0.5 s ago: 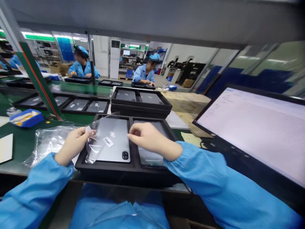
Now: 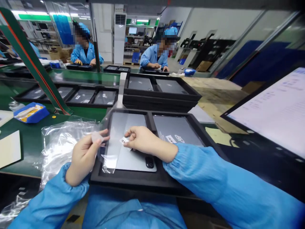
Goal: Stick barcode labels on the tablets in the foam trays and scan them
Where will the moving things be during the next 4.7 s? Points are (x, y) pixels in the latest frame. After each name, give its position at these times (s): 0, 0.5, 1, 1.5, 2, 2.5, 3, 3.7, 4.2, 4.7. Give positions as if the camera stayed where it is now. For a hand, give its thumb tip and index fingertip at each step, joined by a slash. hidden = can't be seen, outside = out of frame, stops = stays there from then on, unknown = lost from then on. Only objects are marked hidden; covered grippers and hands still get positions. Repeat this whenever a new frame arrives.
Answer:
clear plastic film: (109, 145) (57, 111) hidden hidden hidden hidden hidden hidden hidden hidden
clear plastic film: (176, 130) (176, 130) (176, 130) (176, 130) (176, 130) (188, 130) (178, 136) (137, 115) hidden hidden
white barcode label: (125, 141) (127, 140) (128, 139) (157, 114) hidden hidden hidden hidden hidden hidden
white barcode label: (171, 139) (171, 139) (171, 139) (171, 139) (171, 139) (171, 139) (171, 139) (174, 138) (177, 137) (205, 117)
silver tablet: (130, 143) (130, 143) (130, 143) (140, 137) (196, 140) hidden hidden hidden hidden hidden
left hand: (98, 135)/(101, 137) (76, 157)/(71, 160) (111, 160)/(97, 165) (156, 150)/(148, 147) (147, 139)/(152, 139) (211, 163)/(206, 160) (178, 132)/(163, 136) (138, 107)/(130, 111) unknown
right hand: (124, 147)/(125, 139) (130, 139)/(128, 143) (129, 142)/(128, 140) (160, 118)/(158, 115) (160, 114)/(162, 111) (223, 210)/(225, 217) (208, 149)/(212, 151) (176, 140)/(174, 135) (178, 139)/(175, 135) (206, 119)/(205, 116)

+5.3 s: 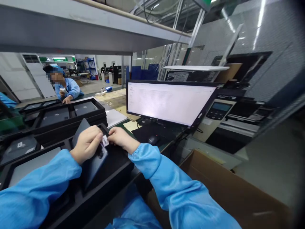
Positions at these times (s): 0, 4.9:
right hand: (105, 136)/(108, 135) (109, 148)/(102, 148)

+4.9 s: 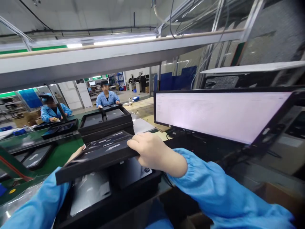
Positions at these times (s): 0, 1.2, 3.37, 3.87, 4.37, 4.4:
black foam tray with tablets: (100, 153) (109, 149) (124, 130) (102, 153) (111, 168) (110, 167)
right hand: (138, 153)/(132, 151) (129, 155)/(125, 153) (133, 129)/(131, 128) (152, 153)/(143, 142) (144, 155)/(140, 148) (145, 156)/(141, 149)

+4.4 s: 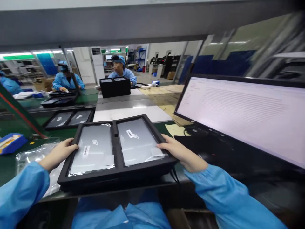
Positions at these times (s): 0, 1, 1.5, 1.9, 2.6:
right hand: (157, 145)/(153, 137) (150, 148)/(153, 131) (146, 153)/(150, 135) (146, 149)/(149, 135) (156, 139)/(154, 135)

